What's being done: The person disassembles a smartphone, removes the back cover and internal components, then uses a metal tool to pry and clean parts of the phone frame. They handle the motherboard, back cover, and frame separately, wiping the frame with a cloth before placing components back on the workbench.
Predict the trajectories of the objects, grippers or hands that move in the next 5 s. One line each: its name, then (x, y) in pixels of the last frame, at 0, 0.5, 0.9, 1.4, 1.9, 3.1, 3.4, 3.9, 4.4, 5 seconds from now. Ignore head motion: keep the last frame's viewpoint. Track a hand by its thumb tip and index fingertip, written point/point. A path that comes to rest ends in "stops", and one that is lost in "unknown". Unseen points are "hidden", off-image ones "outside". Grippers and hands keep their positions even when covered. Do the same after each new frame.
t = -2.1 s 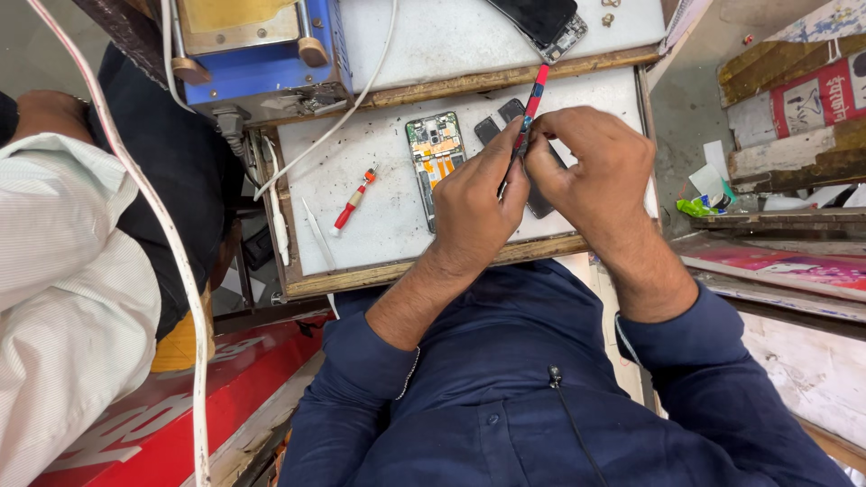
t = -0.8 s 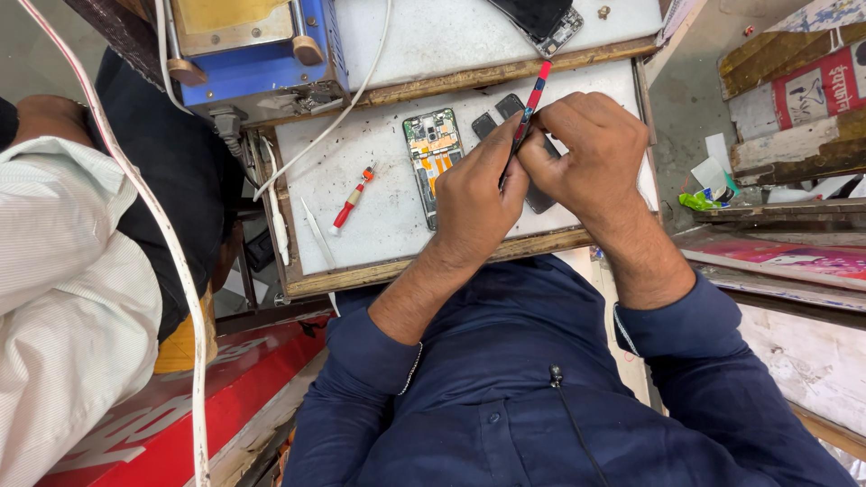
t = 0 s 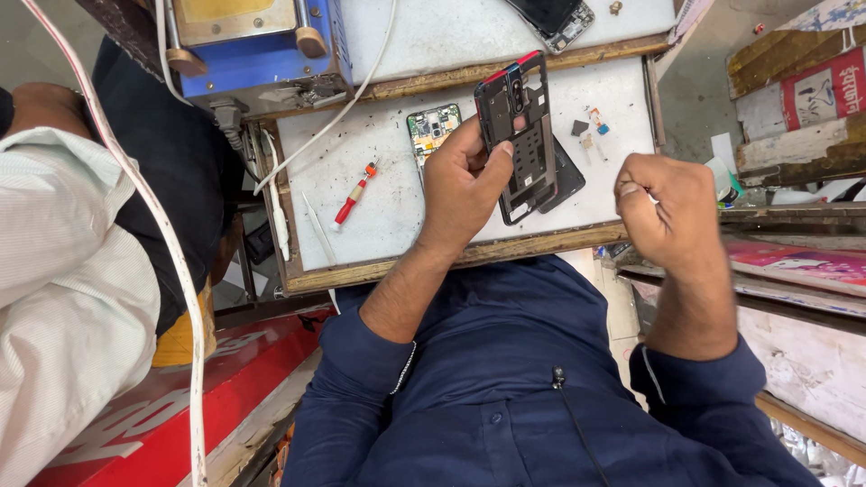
black phone frame with red edge: (518, 138) (516, 138) (525, 151) (534, 170) (535, 181) (532, 163) (531, 165) stops
left hand: (508, 147)/(516, 116) (498, 147)/(506, 114) (515, 163)/(518, 122) (527, 177)/(538, 139) (527, 178)/(540, 147) (528, 170)/(527, 123) (526, 173)/(526, 126) (525, 174)/(528, 129) (523, 173)/(530, 126) (519, 172)/(523, 130)
right hand: (626, 187)/(624, 199) (609, 202)/(596, 190) (551, 134)/(553, 110) (528, 123)/(532, 109) (539, 118)/(533, 113) (552, 118)/(554, 95) (555, 127)/(550, 97) (557, 126)/(553, 100) (556, 129)/(549, 101) (550, 146)/(544, 103)

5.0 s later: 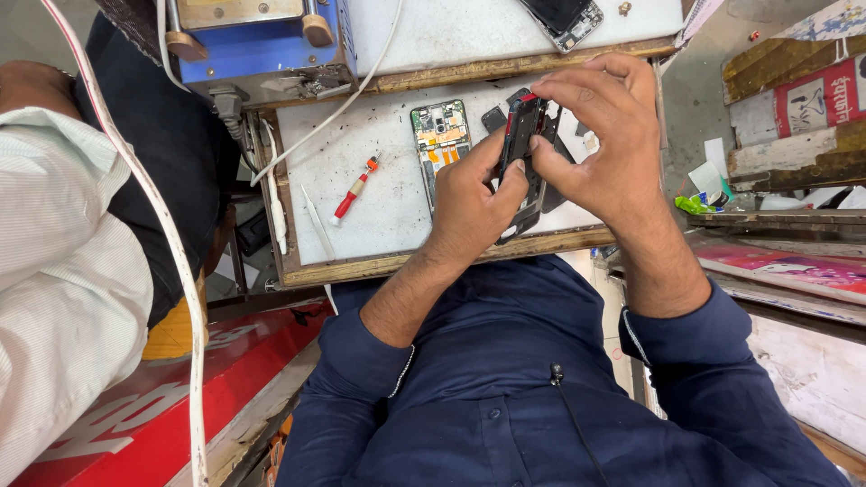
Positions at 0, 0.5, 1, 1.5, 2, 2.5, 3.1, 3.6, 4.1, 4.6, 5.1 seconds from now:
black phone frame with red edge: (525, 162) (529, 165) (527, 162) (525, 171) (525, 175) (520, 177) (523, 172) (519, 158) (517, 144) (510, 122) (479, 112)
left hand: (519, 166)/(522, 123) (519, 167)/(528, 124) (519, 166)/(527, 121) (519, 171)/(527, 140) (520, 174)/(530, 142) (517, 172)/(525, 139) (518, 173)/(528, 137) (510, 154)/(519, 120) (503, 138)/(513, 107) (495, 144)/(490, 109) (472, 142)/(466, 119)
right hand: (549, 139)/(543, 95) (570, 100)/(559, 96) (554, 127)/(560, 101) (538, 99)/(539, 92) (535, 110)/(535, 101) (547, 112)/(532, 98) (532, 118)/(533, 97) (577, 83)/(587, 83) (558, 150)/(541, 147) (539, 186)/(534, 136) (535, 190)/(524, 158)

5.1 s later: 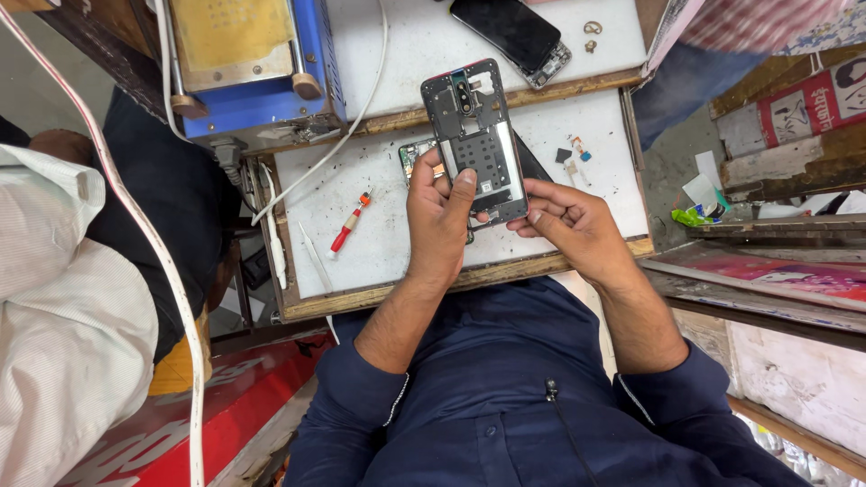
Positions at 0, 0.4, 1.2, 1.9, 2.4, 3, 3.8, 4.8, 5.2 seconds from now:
black phone frame with red edge: (475, 143) (469, 150) (488, 163) (482, 157) (472, 153) (479, 159) (477, 159) (487, 168) (484, 159)
left hand: (469, 172)/(462, 150) (478, 186)/(461, 166) (493, 204)/(473, 193) (494, 193)/(478, 169) (488, 189)/(477, 171) (493, 196)/(483, 178) (494, 198)/(480, 184) (502, 205)/(486, 189) (499, 199)/(487, 183)

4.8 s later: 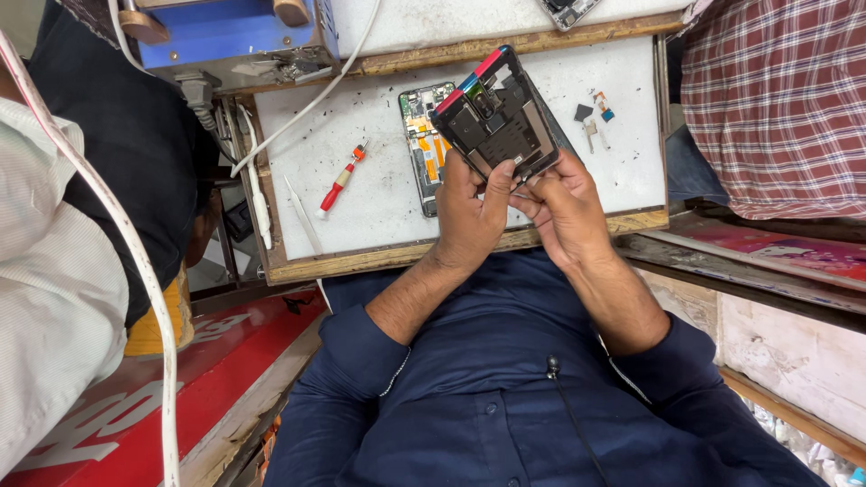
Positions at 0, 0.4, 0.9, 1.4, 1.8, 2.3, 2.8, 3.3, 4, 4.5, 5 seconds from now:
black phone frame with red edge: (494, 122) (491, 111) (484, 110) (489, 116) (489, 115) (471, 106) (465, 101) (473, 104) (481, 118) (487, 127) (487, 109)
left hand: (508, 165)/(491, 146) (504, 158)/(492, 139) (499, 156)/(487, 141) (503, 158)/(489, 143) (502, 158)/(488, 145) (488, 149)/(474, 125) (483, 146)/(469, 125) (495, 149)/(502, 139) (501, 166)/(504, 152) (505, 173)/(509, 166) (481, 160)/(449, 101)
right hand: (531, 177)/(528, 159) (543, 167)/(528, 158) (529, 172)/(523, 156) (521, 178)/(524, 153) (529, 176)/(528, 156) (537, 169)/(519, 165) (522, 182)/(501, 196) (520, 193)/(525, 167) (566, 150)/(560, 117) (580, 139)/(565, 122) (556, 170)/(538, 153)

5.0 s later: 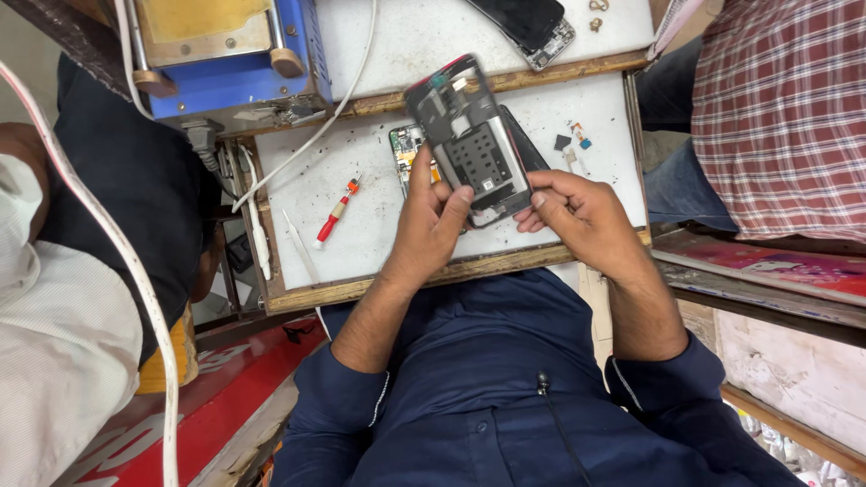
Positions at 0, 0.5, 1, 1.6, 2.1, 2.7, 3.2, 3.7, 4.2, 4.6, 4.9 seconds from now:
black phone frame with red edge: (470, 142) (511, 158) (520, 170) (521, 172) (523, 175) (529, 177) (524, 175) (520, 177) stops
left hand: (466, 190)/(434, 135) (484, 214)/(466, 160) (486, 223)/(475, 172) (485, 223)/(475, 172) (492, 226)/(485, 171) (495, 226)/(487, 175) (490, 224)/(482, 173) (487, 225)/(480, 176) (490, 226)/(480, 178) (487, 225)/(478, 178) (482, 223)/(476, 176)
right hand: (537, 197)/(520, 181) (606, 133)/(607, 109) (572, 151)/(585, 97) (577, 152)/(576, 101) (578, 134)/(567, 109) (581, 129)/(566, 106) (606, 115)/(583, 115) (578, 140)/(572, 112) (581, 141)/(574, 118) (580, 140)/(572, 118) (573, 139)/(569, 113)

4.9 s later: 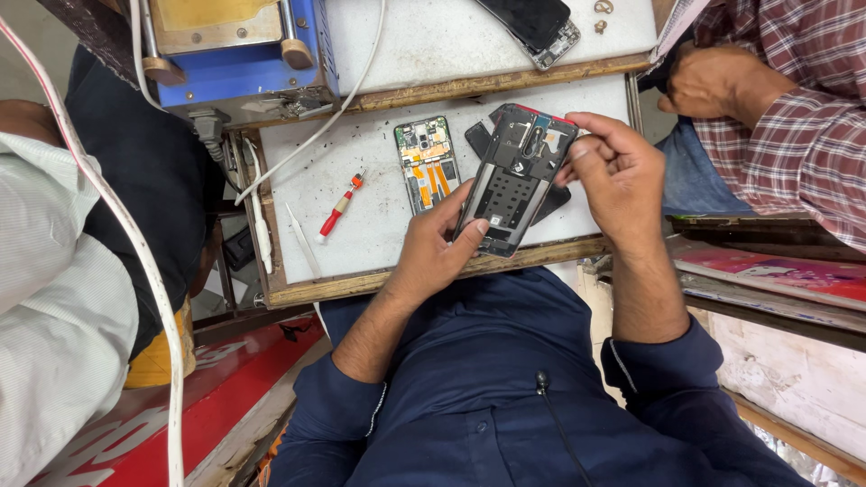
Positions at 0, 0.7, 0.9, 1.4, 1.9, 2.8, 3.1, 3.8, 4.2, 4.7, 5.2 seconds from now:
black phone frame with red edge: (516, 180) (490, 150) (486, 153) (479, 159) (482, 175) (466, 184) (486, 207) (478, 197) (516, 210) (474, 209) (466, 216)
thin metal tweezers: (303, 239) (303, 239) (303, 239) (303, 239) (303, 239) (303, 239) (303, 239) (303, 239) (296, 237) (290, 235) (363, 218)
left hand: (483, 225)/(477, 178) (463, 201)/(470, 190) (459, 201)/(467, 193) (448, 202)/(456, 195) (459, 200)/(466, 190) (455, 171)/(465, 156) (477, 189)/(486, 170) (469, 183)/(475, 170) (314, 212)/(302, 206) (297, 236)/(286, 227) (390, 209)/(405, 206)
right hand: (575, 143)/(571, 118) (561, 156)/(564, 143) (565, 150)/(561, 145) (562, 169)/(560, 136) (558, 177)/(552, 161) (516, 198)/(512, 174) (528, 150)/(520, 131) (516, 182)/(506, 158) (545, 202)/(531, 181) (494, 221)/(501, 176) (488, 222)/(484, 198)

